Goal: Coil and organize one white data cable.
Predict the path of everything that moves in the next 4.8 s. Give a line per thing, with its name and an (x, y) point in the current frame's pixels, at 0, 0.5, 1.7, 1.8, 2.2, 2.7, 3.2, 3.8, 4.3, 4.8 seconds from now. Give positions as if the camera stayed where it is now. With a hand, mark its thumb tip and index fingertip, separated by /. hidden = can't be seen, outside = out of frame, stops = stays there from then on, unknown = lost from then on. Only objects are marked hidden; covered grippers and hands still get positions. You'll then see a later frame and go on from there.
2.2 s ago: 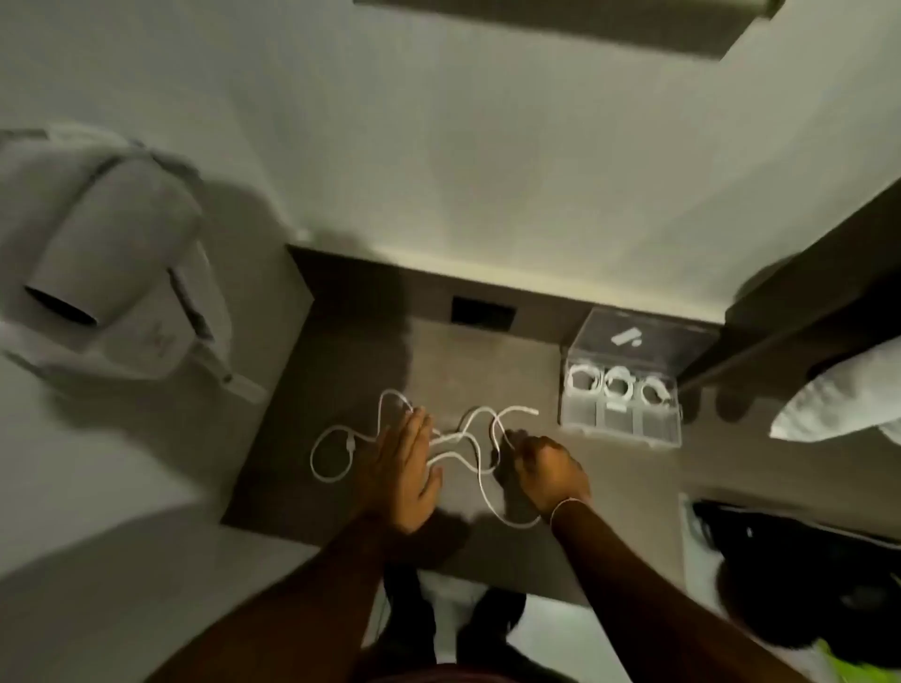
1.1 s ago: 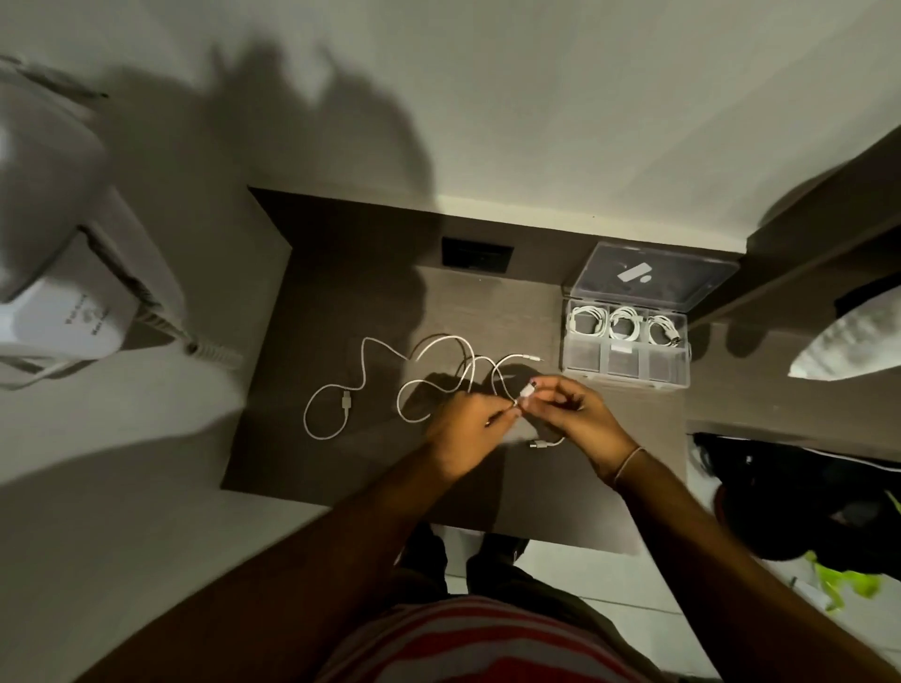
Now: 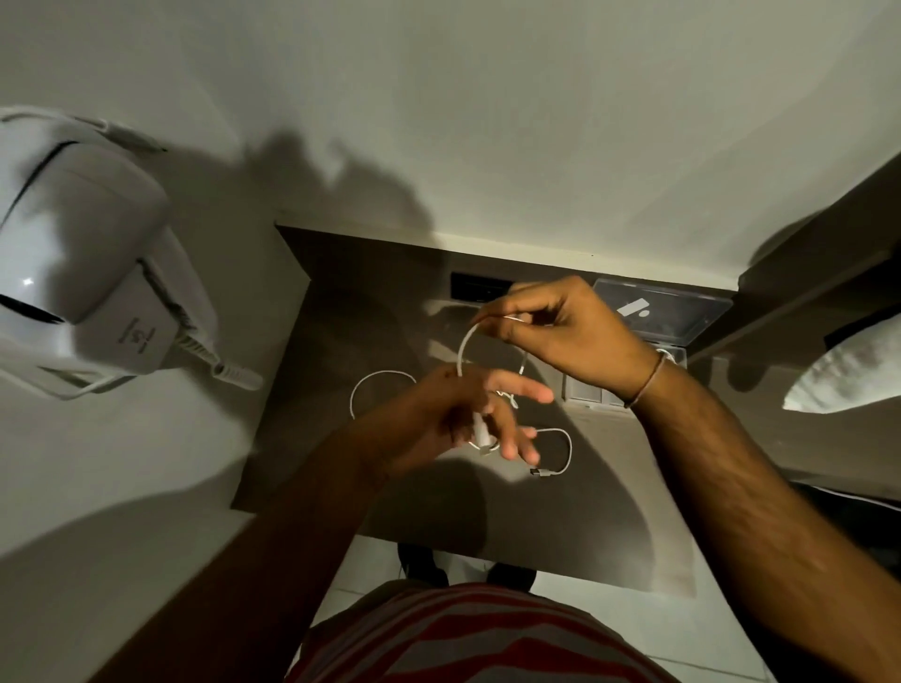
white data cable: (472, 352) (462, 374) (494, 364) (495, 370) (445, 377) (500, 401) (468, 408) (511, 426) (503, 436) (475, 427)
left hand: (505, 402)/(551, 404) (454, 285)/(487, 247) (507, 403)/(559, 404) (524, 408)/(581, 405) (441, 278)/(474, 252) (506, 379)/(558, 407) (485, 336)/(548, 349) (519, 361)/(540, 433) (529, 377)/(579, 420) (465, 335)/(533, 366)
right hand: (493, 325)/(475, 316) (489, 388)/(476, 408) (512, 266)/(506, 266) (494, 284)/(486, 285) (476, 436)/(466, 471) (551, 320)/(546, 330) (504, 416)/(491, 439) (562, 390)/(555, 397) (521, 349)/(510, 395) (508, 485)/(513, 511)

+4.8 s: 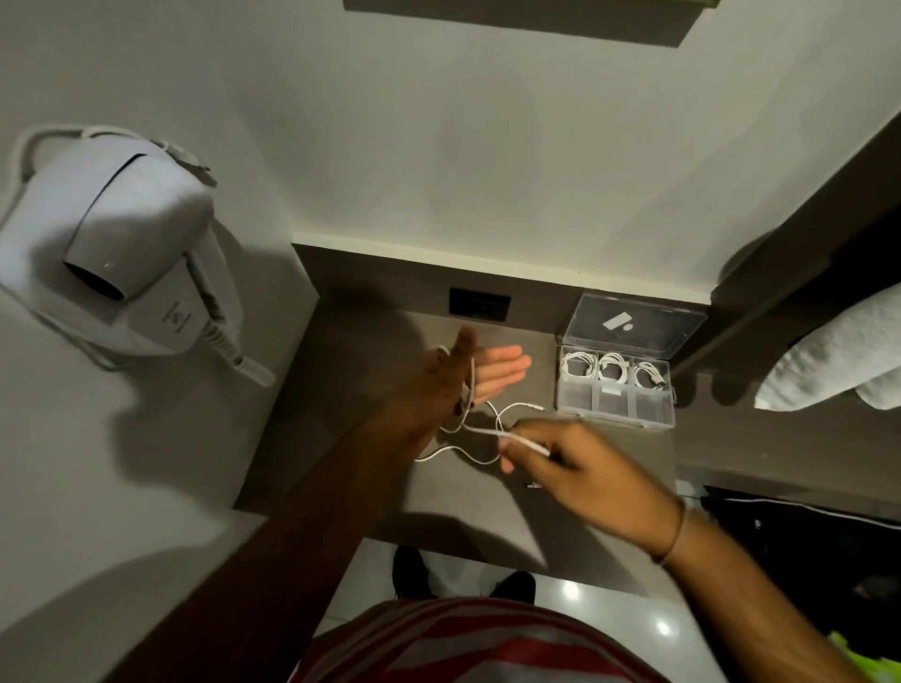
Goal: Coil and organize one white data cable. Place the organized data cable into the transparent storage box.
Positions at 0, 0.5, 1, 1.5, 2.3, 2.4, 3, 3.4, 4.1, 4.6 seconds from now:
white data cable: (469, 401) (499, 412) (478, 399) (484, 400) (505, 411) (514, 408) (579, 385) (578, 392) (573, 402) (573, 405)
left hand: (461, 320)/(520, 351) (506, 357)/(551, 442) (469, 338)/(512, 405) (476, 345)/(502, 411) (485, 387)/(495, 381) (493, 384)/(500, 377) (564, 378)/(561, 370) (564, 379)/(560, 380) (567, 373)/(560, 379) (567, 384)/(569, 379)
right hand: (497, 446)/(501, 472) (525, 357)/(521, 351) (509, 402)/(482, 406) (508, 422)/(496, 409) (527, 409)/(526, 397) (536, 405)/(535, 396) (597, 377)/(596, 374) (591, 380)/(594, 382) (588, 385)/(598, 399) (580, 390)/(592, 406)

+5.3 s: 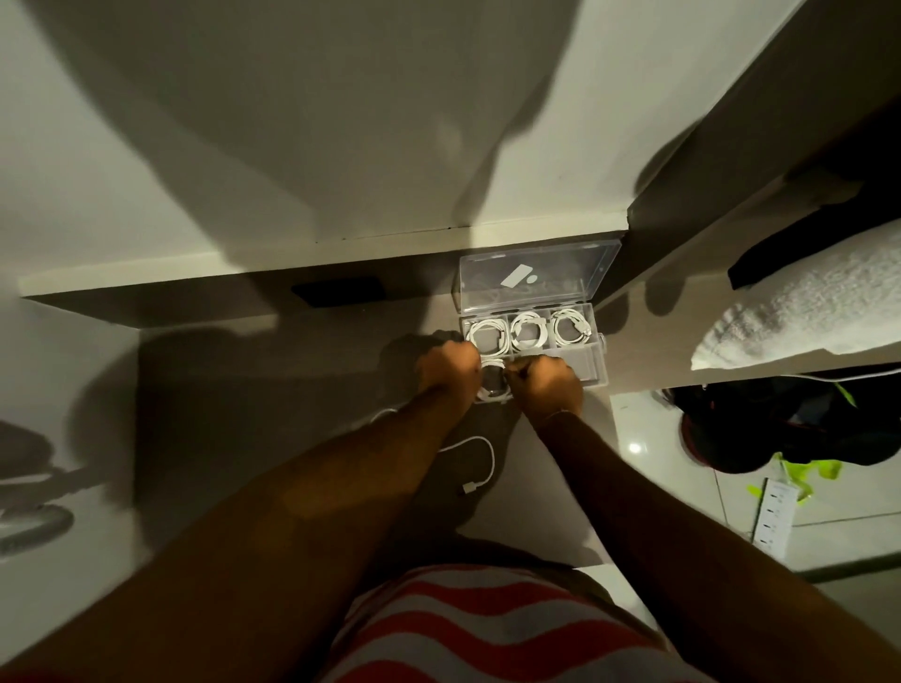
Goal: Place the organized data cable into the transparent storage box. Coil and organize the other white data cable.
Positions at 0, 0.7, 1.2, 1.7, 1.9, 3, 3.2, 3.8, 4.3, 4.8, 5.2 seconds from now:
white data cable: (453, 446) (453, 446) (453, 446) (430, 437) (422, 430) (346, 515) (339, 481) (371, 427) (365, 441) (376, 406) (321, 406)
left hand: (469, 372)/(463, 371) (488, 405)/(479, 380) (491, 388)/(468, 369) (445, 395)/(428, 402) (386, 420)/(379, 429) (125, 567)/(248, 489) (130, 449)/(185, 348) (285, 613)/(389, 559) (249, 406)/(293, 362) (269, 561)/(370, 538) (211, 376)/(262, 334)
right hand: (506, 365)/(522, 374) (499, 385)/(500, 372) (504, 375)/(508, 369) (480, 490)/(473, 464) (472, 494)/(465, 462) (264, 523)/(264, 550) (277, 557)/(280, 603) (277, 512)/(281, 489) (320, 554)/(318, 586) (313, 449)/(318, 460) (308, 562)/(320, 593)

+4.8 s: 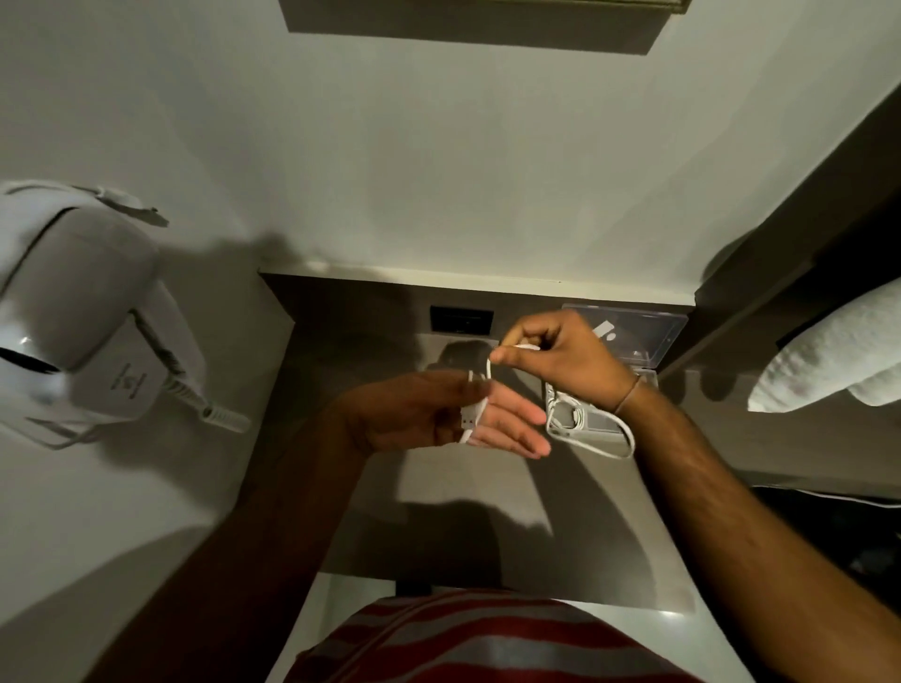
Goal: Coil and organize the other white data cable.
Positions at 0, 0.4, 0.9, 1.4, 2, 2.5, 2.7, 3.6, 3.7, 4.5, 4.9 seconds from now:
white data cable: (490, 391) (437, 392) (481, 412) (451, 397) (477, 414) (458, 381) (465, 386) (474, 385) (474, 389) (500, 407) (504, 404)
left hand: (496, 381)/(538, 405) (448, 300)/(470, 290) (500, 394)/(544, 432) (461, 334)/(492, 333) (495, 389)/(537, 422) (460, 338)/(482, 348) (475, 343)/(495, 354) (479, 361)/(516, 357) (480, 370)/(515, 366) (494, 381)/(532, 387) (501, 377)/(534, 383)
right hand: (493, 361)/(496, 368) (459, 453)/(460, 482) (508, 358)/(510, 361) (468, 442)/(468, 478) (512, 354)/(505, 350) (476, 424)/(455, 406) (488, 421)/(479, 401) (487, 415)/(472, 410) (476, 420)/(467, 426) (496, 417)/(498, 436) (501, 422)/(496, 427)

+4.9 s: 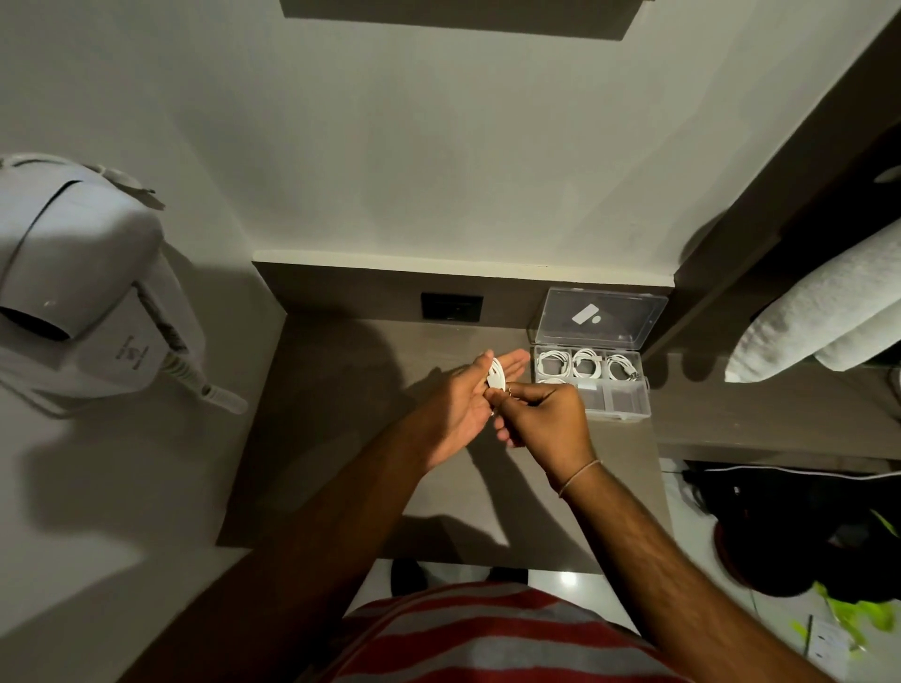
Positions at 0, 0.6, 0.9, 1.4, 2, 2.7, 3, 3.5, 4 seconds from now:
white data cable: (496, 377) (498, 375) (498, 375) (496, 354) (506, 357) (520, 366) (525, 374) (572, 393) (596, 385)
left hand: (492, 349)/(524, 356) (492, 349)/(520, 354) (491, 348)/(513, 350) (489, 323)/(520, 320) (494, 327)/(525, 330) (484, 336)/(489, 340) (507, 361)/(513, 350) (562, 386)/(561, 371) (577, 382)/(578, 377)
right hand: (494, 392)/(489, 397) (495, 387)/(489, 385) (498, 384)/(494, 382) (501, 367)/(494, 359) (509, 368)/(500, 362) (537, 370)/(525, 368) (542, 372)/(530, 373) (590, 387)/(581, 389) (607, 376)/(602, 376)

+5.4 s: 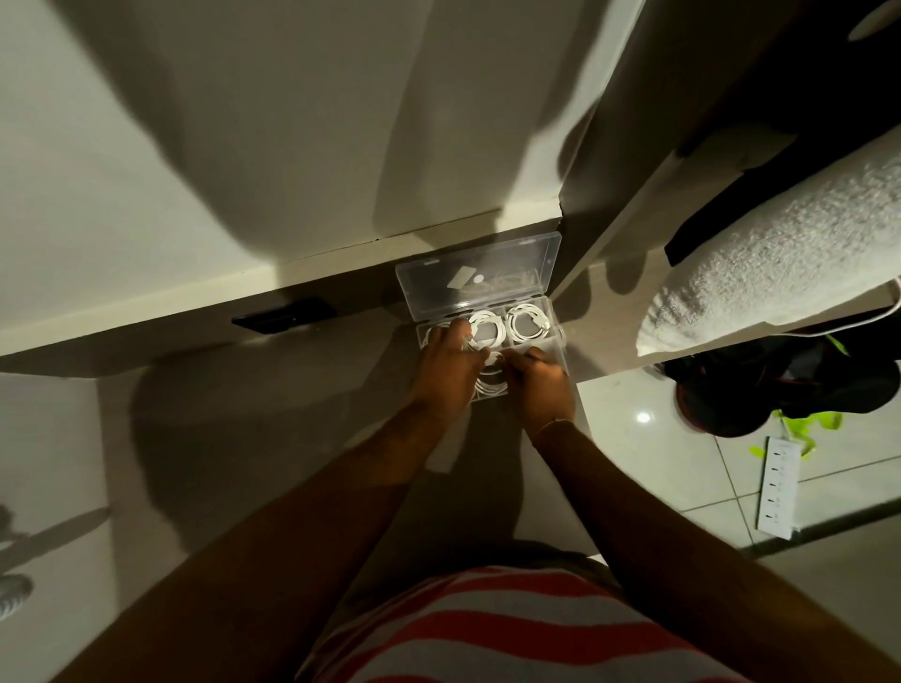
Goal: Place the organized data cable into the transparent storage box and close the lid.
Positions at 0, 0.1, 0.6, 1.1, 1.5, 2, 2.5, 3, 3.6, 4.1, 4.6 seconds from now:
transparent storage box with hinged lid: (487, 328) (487, 328) (487, 328) (487, 328) (487, 328) (487, 328) (487, 328) (487, 328) (488, 329) (494, 333) (497, 345)
left hand: (484, 352)/(474, 329) (485, 350)/(473, 346) (484, 360)/(481, 361) (477, 374)/(474, 348) (482, 374)/(464, 359) (485, 362)/(465, 361) (479, 361)/(466, 358) (482, 353)/(470, 353) (428, 315)/(405, 293) (433, 324)/(418, 287) (454, 412)/(465, 397)
right hand: (508, 364)/(504, 354) (508, 362)/(502, 355) (500, 374)/(504, 366) (504, 368)/(505, 359) (497, 371)/(503, 360) (487, 379)/(499, 360) (496, 372)/(501, 357) (509, 372)/(508, 357) (499, 384)/(507, 372) (506, 371)/(512, 363) (523, 428)/(519, 389)

